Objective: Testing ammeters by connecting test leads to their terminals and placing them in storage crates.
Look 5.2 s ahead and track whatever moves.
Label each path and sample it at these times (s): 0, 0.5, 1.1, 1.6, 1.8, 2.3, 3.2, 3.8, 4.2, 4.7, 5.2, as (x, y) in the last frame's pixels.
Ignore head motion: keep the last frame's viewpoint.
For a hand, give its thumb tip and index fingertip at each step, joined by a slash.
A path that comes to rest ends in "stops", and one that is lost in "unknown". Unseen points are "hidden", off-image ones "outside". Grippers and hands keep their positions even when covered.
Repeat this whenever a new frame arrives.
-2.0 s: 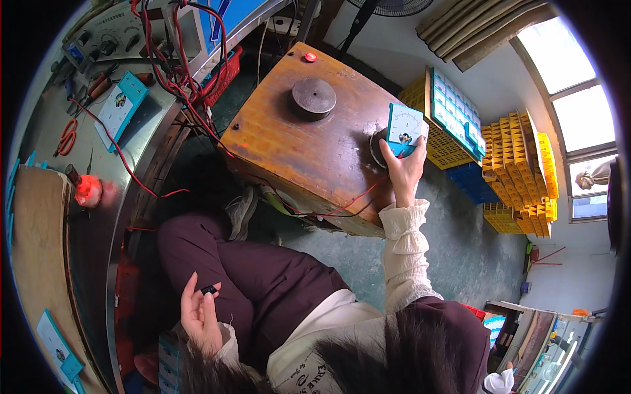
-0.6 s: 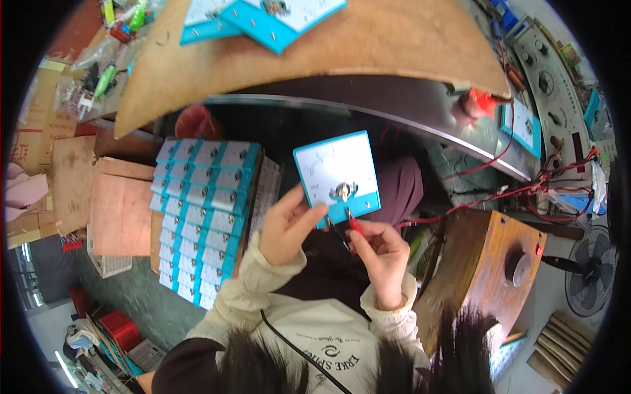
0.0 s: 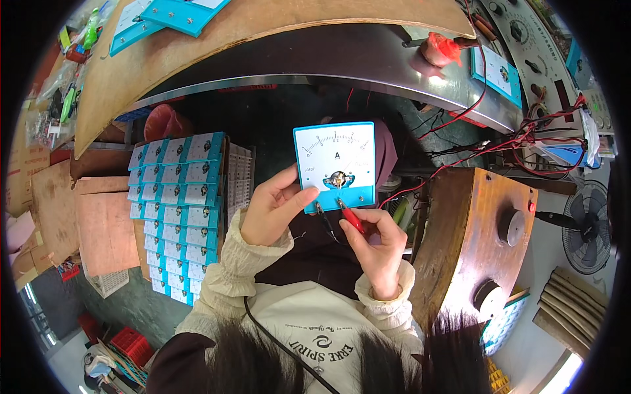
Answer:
blue and white ammeter: (335, 166) (345, 168) (162, 178) (141, 230) (144, 226) (141, 223) (128, 207) stops
blue and white ammeter: (133, 25) (133, 25) (133, 25) (133, 25) (133, 25) (133, 25) (276, 132) (293, 139) (297, 142) (359, 161) (494, 304)
red test lead with clip: (350, 217) (361, 217) (383, 207) (398, 200) (403, 198) (361, 182) (367, 219) (339, 199) (331, 189) hidden hidden
black test lead with clip: (325, 221) (336, 221) hidden hidden hidden hidden (355, 207) (302, 194) (304, 192) hidden hidden
small black cap: hidden hidden hidden hidden hidden (63, 162) hidden hidden hidden hidden (336, 174)
left hand: (313, 195)/(316, 161) (325, 194)/(327, 161) (166, 197)/(164, 196) (144, 234)/(146, 234) (157, 237)/(149, 233) (54, 168)/(54, 150) (268, 169)/(254, 134) (280, 167)/(275, 133) (286, 172)/(278, 136) (334, 196)/(333, 158) (335, 165)/(342, 147)
right hand: (342, 222)/(353, 213) (359, 219)/(370, 215) (344, 203)/(349, 194) (399, 196)/(406, 189) (392, 194)/(398, 188) (357, 185)/(363, 176) (341, 214)/(353, 203) (318, 205)/(338, 190) (326, 193)/(338, 191) (327, 205)/(409, 164) (487, 288)/(494, 316)

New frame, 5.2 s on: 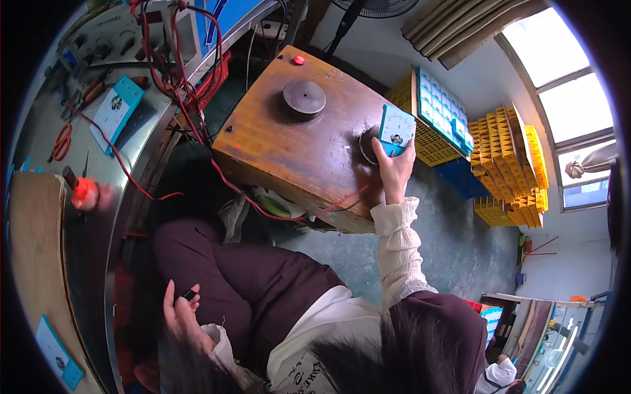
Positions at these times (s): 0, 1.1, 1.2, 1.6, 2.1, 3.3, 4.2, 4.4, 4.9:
blue and white ammeter: (396, 131) (373, 127) (302, 148) (157, 330) (167, 311) (163, 302) (321, 68) (263, 114) (167, 341)
red test lead with clip: hidden hidden hidden (196, 323) (211, 306) (205, 299) hidden hidden (205, 332)
black test lead with clip: hidden hidden hidden (200, 343) (209, 330) (208, 319) hidden hidden (208, 355)
small black cap: (189, 295) (210, 288) (213, 287) hidden hidden hidden (203, 300) (202, 302) hidden
left hand: (179, 297)/(170, 280) (214, 293)/(203, 276) (214, 294)/(204, 278) (180, 346)/(162, 336) (187, 332)/(166, 316) (181, 321)/(166, 307) (209, 302)/(191, 287) (209, 305)/(186, 288) (187, 356)/(166, 343)
right hand: (370, 141)/(410, 135) (344, 151)/(381, 128) (281, 198)/(316, 147) (201, 330)/(178, 301) (216, 313)/(210, 304) (211, 308)/(193, 284) (299, 89)/(335, 71) (249, 154)/(275, 108) (211, 337)/(202, 328)

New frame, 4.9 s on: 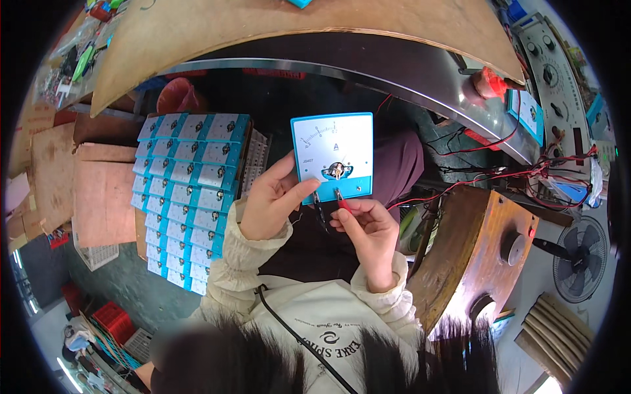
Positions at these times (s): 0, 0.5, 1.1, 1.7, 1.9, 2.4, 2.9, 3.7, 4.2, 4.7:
blue and white ammeter: (333, 158) (344, 158) (357, 158) (356, 135) (293, 140) (133, 225) (138, 203) hidden hidden hidden
blue and white ammeter: (299, 3) (299, 3) (299, 3) (299, 3) (299, 3) (299, 3) (299, 3) (327, 9) (370, 138) (360, 142)
red test lead with clip: (343, 204) (357, 208) (368, 208) (429, 223) (347, 215) (408, 185) (404, 196) (397, 213) (379, 211) (391, 204)
black test lead with clip: (319, 211) (333, 213) (344, 212) (331, 202) (327, 198) hidden hidden (390, 202) (368, 193) (357, 198)
left hand: (314, 184)/(309, 147) (328, 184)/(321, 147) (339, 186)/(335, 154) (350, 176)/(347, 149) (279, 175)/(269, 160) (139, 228)/(137, 225) (137, 203)/(130, 204) (298, 43)/(300, 23) (362, 165)/(348, 124) (346, 166)/(337, 126)
right hand: (340, 211)/(346, 199) (351, 215)/(358, 206) (362, 215)/(372, 205) (409, 228)/(417, 223) (332, 214)/(336, 204) (395, 184)/(401, 178) (373, 190)/(377, 182) (386, 210)/(395, 204) (366, 205)/(378, 198) (378, 205)/(394, 202)

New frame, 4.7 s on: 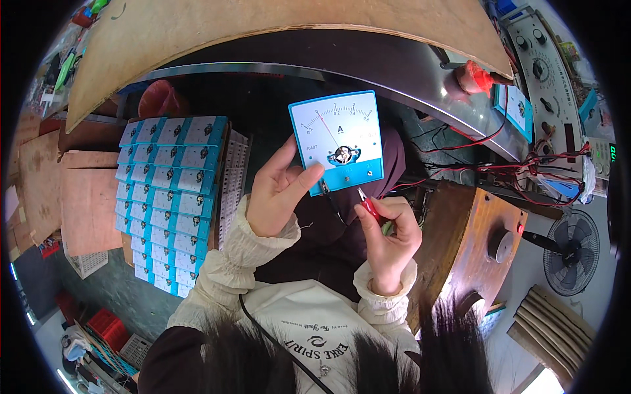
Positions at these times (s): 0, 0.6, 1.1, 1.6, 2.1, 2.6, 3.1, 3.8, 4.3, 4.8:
blue and white ammeter: (336, 142) (352, 155) (484, 308) (482, 309) (482, 309) (482, 309) (510, 249) (382, 178) (329, 160) (341, 164)
red test lead with clip: (369, 207) (365, 206) hidden hidden hidden hidden hidden hidden (343, 213) (351, 214)
black test lead with clip: (331, 203) hidden hidden hidden hidden hidden hidden hidden (316, 218) (323, 219)
small black cap: hidden hidden (369, 210) (377, 223) (374, 219) (372, 217) (353, 206) hidden hidden hidden
left hand: (319, 170)/(310, 128) (333, 187)/(330, 148) (366, 214)/(380, 188) (374, 224)/(388, 201) (374, 214)/(383, 194) (372, 211)/(381, 190) (347, 204)/(360, 181) (351, 211)/(348, 173) (303, 189)/(305, 153) (314, 190)/(316, 154)
right hand: (355, 208)/(372, 206) (330, 205)/(406, 167) (471, 293)/(479, 320) (472, 296)/(474, 325) (474, 295)/(476, 322) (473, 296)/(476, 323) (495, 241)/(507, 264) (353, 207)/(422, 188) (334, 218)/(342, 210) (340, 217)/(351, 211)

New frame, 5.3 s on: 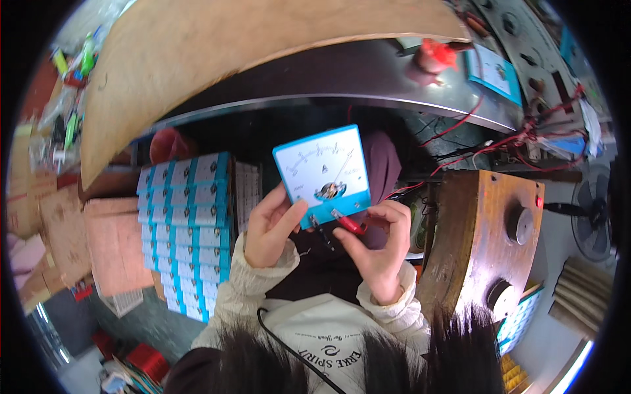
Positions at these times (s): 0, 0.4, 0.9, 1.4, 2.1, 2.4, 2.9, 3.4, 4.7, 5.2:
blue and white ammeter: (322, 176) (453, 218) (517, 301) (369, 187) (315, 172) (321, 174) (331, 175) (345, 178) (159, 276) hidden
red test lead with clip: (349, 224) hidden hidden hidden (339, 218) (343, 220) (350, 228) (361, 228) (394, 191) hidden
black test lead with clip: (321, 233) hidden hidden hidden (313, 228) (317, 229) (323, 233) (335, 233) hidden hidden
small black cap: hidden (380, 241) (361, 215) hidden hidden hidden hidden hidden hidden hidden
left hand: (302, 206)/(303, 177) (370, 246)/(382, 203) (356, 220)/(369, 192) (346, 220)/(346, 188) (298, 201)/(298, 176) (303, 204)/(301, 174) (311, 204)/(310, 176) (325, 204)/(324, 175) (163, 282)/(161, 281) (153, 235)/(135, 238)
right hand: (339, 228)/(371, 205) (421, 241)/(479, 235) (503, 291)/(519, 318) (346, 228)/(418, 190) (334, 228)/(340, 216) (339, 229)/(345, 217) (345, 235)/(352, 221) (354, 236)/(362, 222) (380, 190)/(391, 181) (350, 188)/(356, 179)

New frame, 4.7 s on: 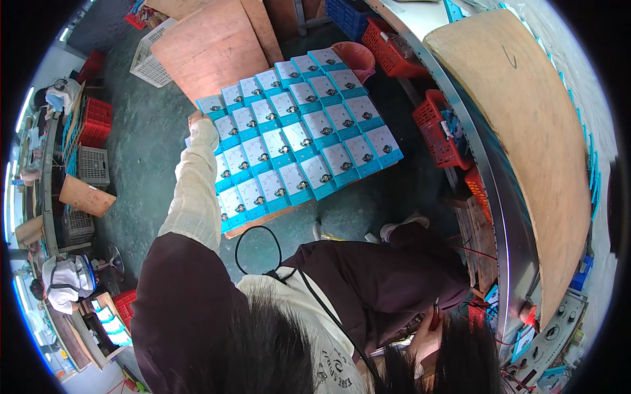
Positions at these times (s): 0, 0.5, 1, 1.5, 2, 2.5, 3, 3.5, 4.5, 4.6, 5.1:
blue and white ammeter: hidden hidden hidden (609, 189) (605, 170) (590, 195) (558, 151) (485, 248) (478, 294) (478, 296) (475, 301)
blue and white ammeter: hidden hidden hidden (611, 202) (609, 181) (585, 189) (572, 190) stops
blue and white ammeter: hidden hidden hidden (597, 208) (610, 200) (585, 235) (573, 229) stops
small black cap: hidden hidden (606, 157) (605, 171) (604, 178) (574, 200) (512, 107) hidden hidden hidden hidden
left hand: (207, 113)/(207, 111) (279, 94)/(265, 72) (591, 147)/(604, 172) (586, 161)/(595, 200) (587, 157)/(603, 193) (562, 185)/(570, 214) (537, 112)/(513, 108) (440, 234)/(451, 190) (455, 282)/(462, 259) (454, 284)/(462, 261) (446, 292)/(458, 271)
right hand: (433, 310)/(438, 311) (430, 292)/(437, 293) (437, 267)/(444, 271) (434, 270)/(445, 272) (434, 270)/(444, 272) (437, 273)/(445, 274) (435, 312)/(436, 311) (426, 317)/(433, 322) (430, 317)/(437, 323) (429, 311)/(437, 317) (426, 305)/(471, 321)

